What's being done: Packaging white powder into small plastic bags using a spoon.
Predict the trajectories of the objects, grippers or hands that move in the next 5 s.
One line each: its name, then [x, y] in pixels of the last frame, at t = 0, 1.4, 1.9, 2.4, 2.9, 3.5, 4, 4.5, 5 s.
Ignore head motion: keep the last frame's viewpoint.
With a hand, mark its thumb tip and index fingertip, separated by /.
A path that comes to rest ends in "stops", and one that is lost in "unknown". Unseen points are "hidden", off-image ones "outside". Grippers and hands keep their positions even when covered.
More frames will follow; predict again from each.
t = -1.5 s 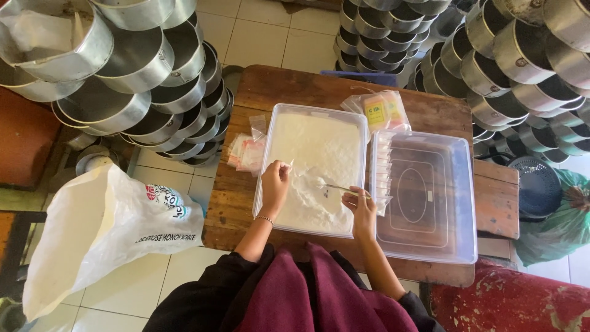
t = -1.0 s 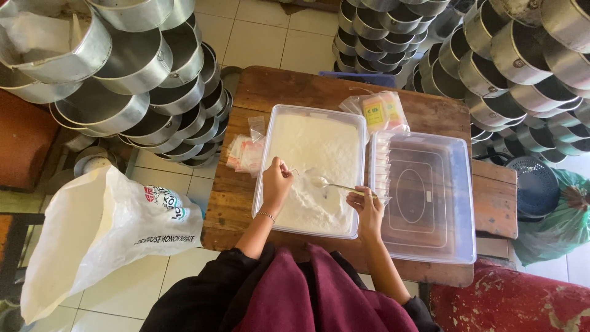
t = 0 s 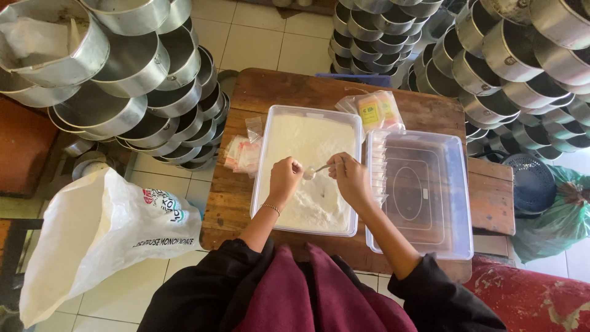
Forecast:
metal spoon: [323, 168] [303, 173] [308, 174] [343, 188] [324, 196] [331, 191] [335, 184] [332, 165] [325, 160]
small clear plastic bag: [303, 174] [305, 173] [304, 172] [292, 174] [286, 173] [286, 169] [287, 171] [298, 170] [303, 171]
left hand: [299, 169]/[298, 171] [304, 170]/[303, 170] [305, 168]/[301, 169] [294, 175]/[292, 174] [287, 172]/[285, 171] [282, 168]/[284, 167] [287, 170]/[288, 169] [294, 171]/[296, 170] [300, 172]/[302, 171]
right hand: [338, 160]/[330, 166] [310, 158]/[307, 156] [319, 157]/[315, 156] [359, 179]/[353, 188] [341, 198]/[331, 196] [360, 194]/[348, 194] [370, 190]/[356, 191] [366, 159]/[353, 165] [346, 149]/[338, 157]

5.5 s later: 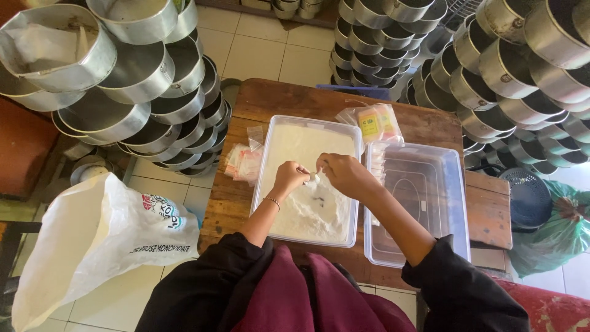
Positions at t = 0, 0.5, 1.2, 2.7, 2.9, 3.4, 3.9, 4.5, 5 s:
metal spoon: [319, 172] [315, 175] [345, 180] [333, 229] stops
small clear plastic bag: [310, 180] [310, 181] [304, 179] [311, 186] [312, 187] [311, 187] [310, 188] [313, 188] [315, 191]
right hand: [325, 166]/[322, 168] [318, 168]/[315, 168] [362, 175]/[356, 186] [323, 179]/[322, 177] [319, 178]/[321, 176] [318, 180]/[319, 179] [311, 183]/[314, 182] [325, 179]/[316, 180] [328, 179]/[320, 183]

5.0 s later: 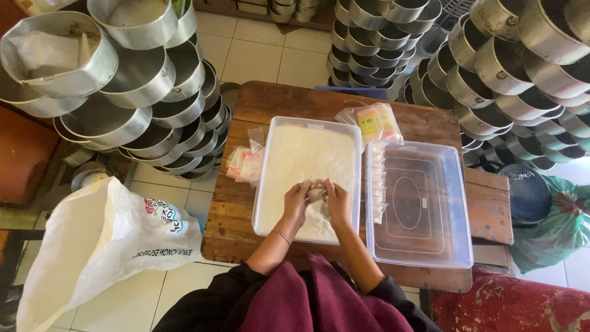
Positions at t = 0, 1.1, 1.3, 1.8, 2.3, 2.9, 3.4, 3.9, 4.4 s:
small clear plastic bag: [316, 192] [380, 222] stops
small clear plastic bag: hidden hidden hidden hidden hidden hidden [256, 145] [257, 145] [250, 169]
left hand: [309, 181]/[311, 184] [373, 218]/[370, 216] [369, 217]/[368, 216] [374, 215]/[374, 213] [353, 199]/[354, 196] [261, 189]/[261, 187] [230, 204]/[232, 200] [231, 203]/[234, 200] [252, 187]/[240, 176]
right hand: [329, 179]/[321, 184] [385, 220]/[387, 217] [382, 223]/[383, 219] [383, 220]/[388, 216] [379, 201]/[393, 195] [276, 185]/[273, 177] [260, 172]/[261, 163] [260, 162]/[262, 163] [257, 166]/[261, 166]

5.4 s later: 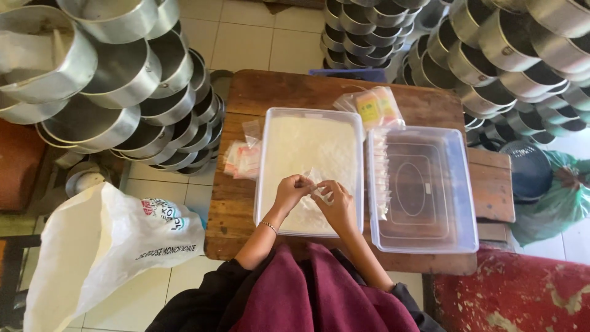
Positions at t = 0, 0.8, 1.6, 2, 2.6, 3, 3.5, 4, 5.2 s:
metal spoon: hidden hidden hidden hidden hidden [338, 215] [342, 201] [348, 194] [341, 191]
small clear plastic bag: [313, 183] [324, 184] [322, 185] [320, 186] [320, 184] [305, 184] [292, 184] [286, 185] [289, 180]
left hand: [314, 189]/[313, 184] [328, 192]/[326, 190] [326, 195]/[323, 197] [323, 198]/[319, 199] [319, 193]/[320, 189] [308, 189]/[307, 187] [294, 185]/[294, 182] stops
right hand: [313, 198]/[319, 187] [328, 200]/[335, 194] [328, 197]/[327, 194] [329, 194]/[330, 197] [328, 196]/[332, 197] [339, 216]/[344, 213] [352, 207]/[350, 205] [364, 197]/[356, 191] [368, 192]/[356, 190]

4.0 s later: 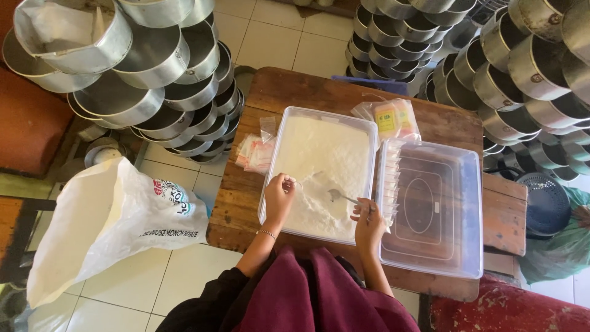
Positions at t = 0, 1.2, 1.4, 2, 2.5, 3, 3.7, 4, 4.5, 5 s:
metal spoon: [351, 200] [345, 197] [345, 198] [343, 186] [335, 177] [323, 173] [318, 175] [348, 165] [356, 205] [337, 193]
small clear plastic bag: [291, 184] [295, 180] [295, 181] [302, 182] [307, 182] [310, 183] [313, 180] [306, 179] [298, 179] [294, 180]
left hand: [295, 186]/[293, 183] [297, 183]/[296, 180] [297, 183]/[296, 181] [303, 185]/[302, 183] [306, 179]/[303, 182] [307, 177]/[304, 181] [313, 179]/[310, 181] [303, 176]/[300, 177] [299, 178]/[295, 178] [295, 177]/[291, 180]
right hand: [367, 206]/[360, 199] [372, 201]/[361, 198] [372, 201]/[361, 199] [370, 185]/[357, 184] [354, 172]/[343, 174] [332, 165]/[329, 168] [323, 170]/[324, 171] [376, 166]/[365, 161] [374, 213]/[369, 207] [358, 196]/[351, 193]

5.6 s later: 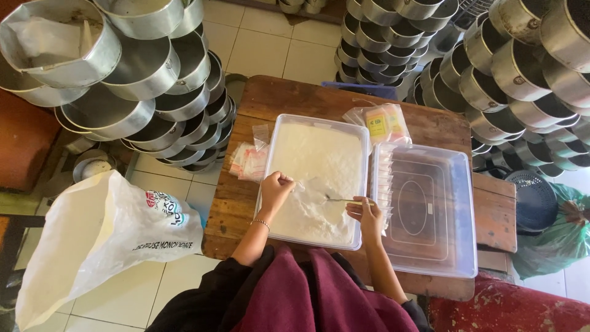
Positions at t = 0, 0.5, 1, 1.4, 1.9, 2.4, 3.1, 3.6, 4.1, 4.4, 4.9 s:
metal spoon: [341, 200] [345, 197] [345, 186] [343, 187] [328, 201] [320, 211] [350, 222] [335, 238] stops
small clear plastic bag: [294, 185] [298, 187] [307, 187] [310, 187] [312, 191] [315, 193] [307, 184] [313, 190] stops
left hand: [294, 183]/[290, 184] [298, 185]/[293, 186] [308, 186]/[305, 185] [309, 188]/[308, 186] [311, 189]/[310, 187] [317, 189]/[313, 188] [304, 177]/[302, 180] [309, 184]/[308, 186] [311, 184]/[314, 183] [317, 186]/[319, 182] [315, 180]/[316, 179]
right hand: [369, 199]/[357, 198] [375, 193]/[362, 192] [369, 168]/[357, 171] [358, 166]/[348, 169] [332, 173]/[329, 176] [322, 177]/[323, 177] [357, 218]/[360, 221] [332, 211]/[337, 199] [325, 189]/[323, 185] [329, 183]/[328, 180] [318, 181]/[320, 182]

